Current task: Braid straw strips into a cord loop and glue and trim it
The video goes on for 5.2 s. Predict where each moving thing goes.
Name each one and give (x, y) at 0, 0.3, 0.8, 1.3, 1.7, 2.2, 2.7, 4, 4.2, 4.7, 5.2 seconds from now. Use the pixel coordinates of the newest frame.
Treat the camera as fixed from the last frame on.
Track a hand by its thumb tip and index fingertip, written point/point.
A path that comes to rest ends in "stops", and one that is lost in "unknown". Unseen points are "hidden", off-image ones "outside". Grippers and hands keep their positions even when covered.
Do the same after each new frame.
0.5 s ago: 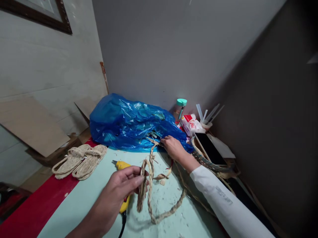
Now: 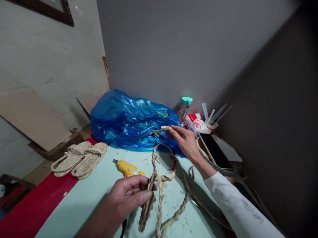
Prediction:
braided straw cord: (154, 197) (151, 194) (145, 194) (153, 202) (155, 204) (156, 199) (157, 202) (155, 213) stops
thin straw strip: (163, 129) (168, 135) (181, 165) (181, 183) (180, 186) (180, 173) (180, 168) (182, 197) (182, 201) (184, 198) (185, 192)
left hand: (154, 189)/(157, 189) (150, 186)/(154, 183) (150, 191)/(154, 188) (161, 204)/(163, 198) (164, 208)/(163, 202) (162, 202)/(159, 195) (158, 203)/(159, 207) (185, 202)/(178, 208) (186, 208)/(185, 214) (184, 202)/(180, 204) (183, 196)/(180, 201)
right hand: (169, 130)/(167, 129) (184, 135)/(182, 135) (219, 178)/(218, 175) (219, 184)/(218, 177) (223, 189)/(220, 183) (211, 176)/(210, 171) (207, 171)/(206, 167) (187, 200)/(186, 195) (185, 196)/(189, 204) (193, 188)/(191, 193) (187, 193)/(186, 195)

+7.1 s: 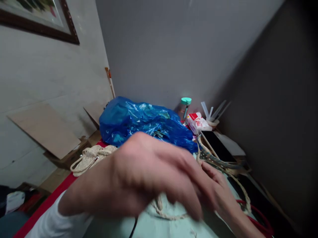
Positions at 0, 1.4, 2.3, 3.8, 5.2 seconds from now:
wide straw strip: hidden hidden hidden (181, 125) (160, 140)
right hand: (192, 166)/(191, 171) (169, 128)/(168, 124) (166, 125)/(167, 125) (203, 135)/(197, 132) (161, 149)/(159, 160)

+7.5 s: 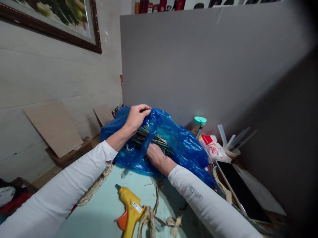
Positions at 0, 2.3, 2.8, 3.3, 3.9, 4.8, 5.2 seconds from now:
bundle of dried straw: (155, 140) hidden hidden hidden (172, 159) (169, 148) (177, 149)
left hand: (151, 111)/(153, 112) (138, 145)/(150, 126) (132, 144)/(144, 130) (138, 125)/(144, 113) (166, 124)/(167, 123) (163, 125)/(161, 121) (165, 137)/(180, 131)

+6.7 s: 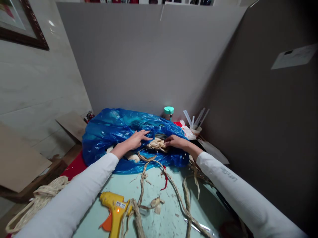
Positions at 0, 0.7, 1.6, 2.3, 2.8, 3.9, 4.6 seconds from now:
left hand: (136, 142)/(151, 139) (149, 147)/(151, 140) (148, 145)/(149, 139) (148, 144)/(149, 138) (144, 149)/(152, 145) (150, 144)/(156, 142) (150, 145)/(155, 139)
right hand: (162, 144)/(162, 142) (165, 142)/(167, 137) (162, 142)/(164, 137) (155, 151)/(154, 146) (154, 147)/(155, 143) (156, 138)/(156, 137) (157, 137)/(158, 136)

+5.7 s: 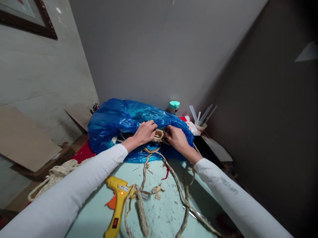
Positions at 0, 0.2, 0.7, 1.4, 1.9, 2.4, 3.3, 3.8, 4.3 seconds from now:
right hand: (163, 134)/(165, 130) (159, 135)/(160, 131) (161, 130)/(162, 128) (163, 127)/(163, 125) (161, 131)/(160, 130) (160, 132)/(160, 130) (161, 131)/(161, 129) (161, 131)/(162, 130) (166, 126)/(168, 125)

